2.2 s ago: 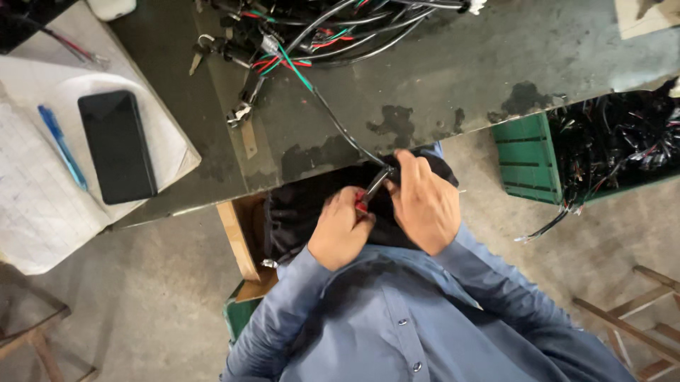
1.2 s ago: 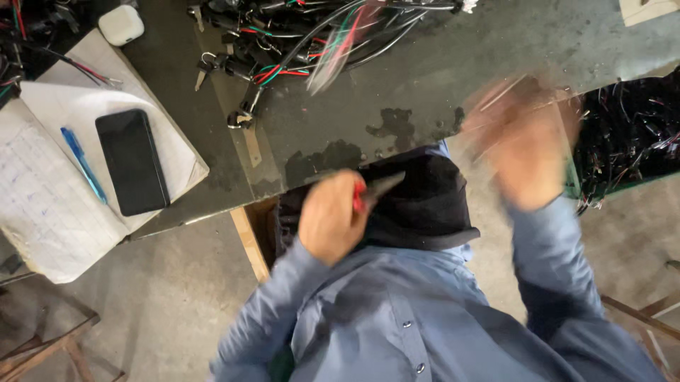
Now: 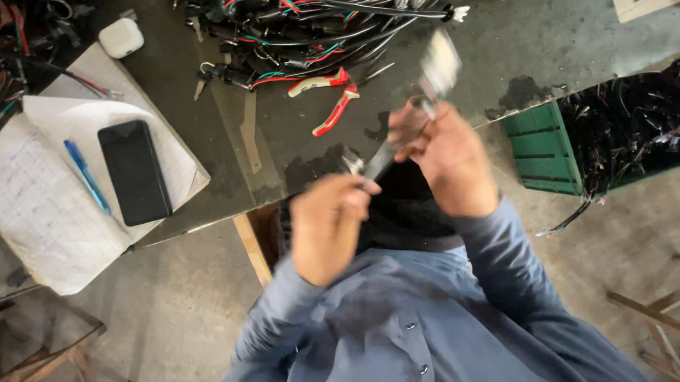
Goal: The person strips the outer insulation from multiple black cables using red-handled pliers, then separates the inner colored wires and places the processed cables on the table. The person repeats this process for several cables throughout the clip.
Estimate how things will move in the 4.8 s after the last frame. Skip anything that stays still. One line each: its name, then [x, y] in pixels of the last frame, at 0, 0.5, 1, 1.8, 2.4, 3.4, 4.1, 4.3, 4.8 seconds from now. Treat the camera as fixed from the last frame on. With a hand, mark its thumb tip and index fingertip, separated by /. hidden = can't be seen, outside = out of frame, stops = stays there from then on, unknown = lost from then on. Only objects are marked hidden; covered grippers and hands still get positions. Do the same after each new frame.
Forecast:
red-handled needle-nose pliers: [344, 91] [344, 91] [344, 91] [344, 91] [344, 91] [344, 91] [341, 76] [341, 156] [374, 190]
black cable with ignition switch: [388, 151] [380, 161] [257, 180] [315, 165] [288, 161] [302, 164] [378, 93] [375, 92] [333, 133]
left hand: [354, 181]/[363, 177] [360, 185]/[368, 197] [281, 193]/[316, 200] [346, 198]/[335, 175] [357, 200]/[357, 181] [357, 202]/[359, 186] [362, 101]/[328, 59] [346, 160]/[335, 155] [387, 198]/[378, 184]
right hand: [406, 147]/[399, 129] [412, 141]/[402, 129] [354, 211]/[359, 187] [360, 210]/[352, 184] [362, 204]/[365, 187] [368, 206]/[369, 205] [399, 164]/[404, 136] [404, 172]/[404, 150] [396, 206]/[380, 178]

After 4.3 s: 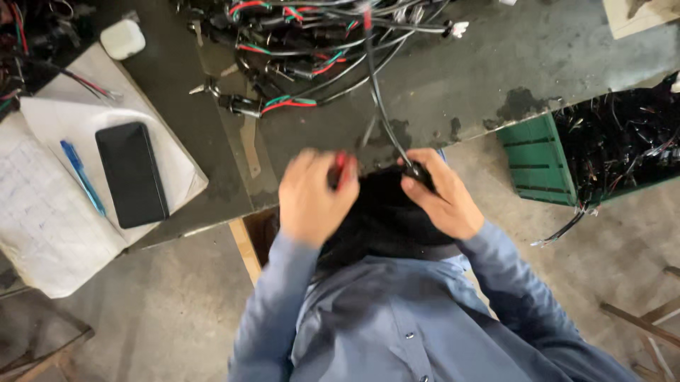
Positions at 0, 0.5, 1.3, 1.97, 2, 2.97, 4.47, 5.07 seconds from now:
red-handled needle-nose pliers: [344, 167] [375, 201] [359, 210] [369, 212] [366, 212] [339, 104] stops
black cable with ignition switch: [379, 106] [337, 145] [321, 145] [312, 196] [315, 177] hidden hidden hidden
black cable with ignition switch: hidden hidden hidden hidden hidden hidden [306, 156] [378, 182]
left hand: [349, 171]/[339, 166] [389, 209]/[380, 195] [369, 217]/[354, 207] [375, 218]/[367, 199] [376, 220]/[367, 202] unknown
right hand: [406, 184]/[406, 162] [397, 216]/[382, 189] [382, 197]/[381, 172] [393, 232]/[397, 213] [388, 224]/[395, 206] [401, 195]/[409, 174] [364, 212]/[356, 202] [375, 191]/[365, 150]

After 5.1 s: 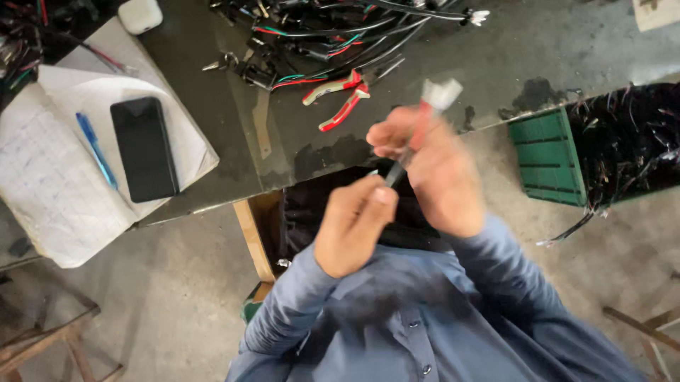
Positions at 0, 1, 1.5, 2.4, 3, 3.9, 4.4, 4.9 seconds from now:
red-handled needle-nose pliers: [354, 88] [354, 88] [354, 88] [354, 88] [373, 216] [368, 213] [378, 206] [371, 211]
black cable with ignition switch: [397, 170] [301, 135] [322, 132] [337, 165] [375, 125] [337, 143] [339, 143] [340, 164]
left hand: [385, 195]/[385, 218] [345, 188]/[336, 165] [360, 195]/[349, 174] [406, 214]/[408, 196] [389, 230]/[378, 220] [380, 222]/[366, 214] [391, 211]/[379, 202] [382, 220]/[371, 206]
right hand: [396, 178]/[386, 136] [368, 205]/[369, 184] [366, 204]/[362, 181] [412, 210]/[388, 203] [417, 201]/[409, 178] [390, 201]/[385, 182] [392, 197]/[402, 181] [390, 208]/[400, 194]

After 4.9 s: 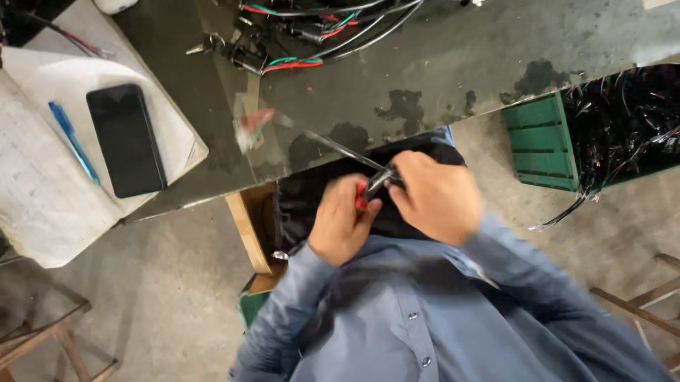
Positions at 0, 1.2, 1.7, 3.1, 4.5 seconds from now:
red-handled needle-nose pliers: [365, 193] [354, 70] [354, 70] [354, 70] [372, 201]
black cable with ignition switch: hidden [426, 157] [403, 159] [315, 137] [368, 95]
left hand: [376, 202]/[365, 188] [386, 185]/[391, 183] [387, 181]/[389, 192] [362, 176]/[349, 149] [380, 209]/[374, 196]
right hand: [386, 189]/[396, 175] [487, 151]/[437, 121] [440, 143]/[422, 129] [369, 178]/[372, 154] [410, 184]/[402, 155]

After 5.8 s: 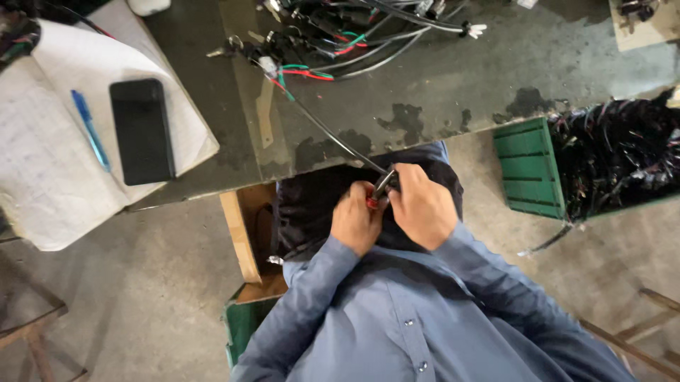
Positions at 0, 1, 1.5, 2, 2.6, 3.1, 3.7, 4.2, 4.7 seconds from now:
red-handled needle-nose pliers: [375, 196] [355, 163] [364, 91] stops
black cable with ignition switch: hidden hidden hidden outside [408, 174] [360, 142] [317, 121] [332, 126] [311, 148]
left hand: [386, 204]/[371, 191] [352, 168]/[344, 152] outside outside [385, 199]/[384, 187] [357, 175]/[370, 185] [361, 181]/[355, 160] [369, 186]/[358, 161] [377, 190]/[381, 173]
right hand: [389, 190]/[395, 165] [592, 97]/outside [376, 227]/[380, 215] [375, 212]/[377, 207] [420, 164]/[402, 158] [395, 217]/[382, 185] [383, 199]/[372, 186] [375, 198]/[368, 175] [385, 193]/[386, 178]

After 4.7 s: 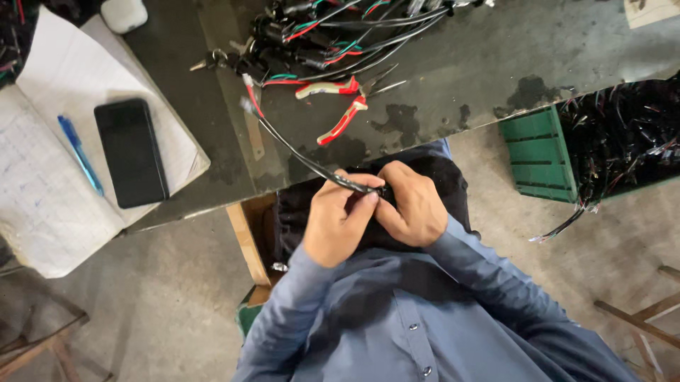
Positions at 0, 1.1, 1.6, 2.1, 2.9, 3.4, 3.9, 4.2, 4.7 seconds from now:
red-handled needle-nose pliers: [351, 97] [373, 216] [363, 200] [361, 201] [369, 199] [347, 124] [376, 85] stops
black cable with ignition switch: [303, 159] [342, 136] [321, 144] [316, 145] [310, 178] hidden hidden hidden hidden
black cable with ignition switch: hidden hidden hidden hidden hidden hidden hidden [419, 182] [345, 151]
left hand: [372, 197]/[375, 180] [386, 228]/[382, 212] [369, 214]/[358, 201] [373, 215]/[357, 204] [380, 204]/[370, 188] [357, 145]/[340, 110] [385, 2]/outside [391, 198]/[393, 193] [352, 183]/[367, 196]
right hand: [380, 200]/[381, 184] [401, 205]/[393, 176] [385, 194]/[382, 171] [389, 189]/[386, 165] [390, 212]/[395, 193] [543, 122]/[566, 108] [410, 188]/[417, 173] [449, 154]/[417, 156] [389, 207]/[381, 186]

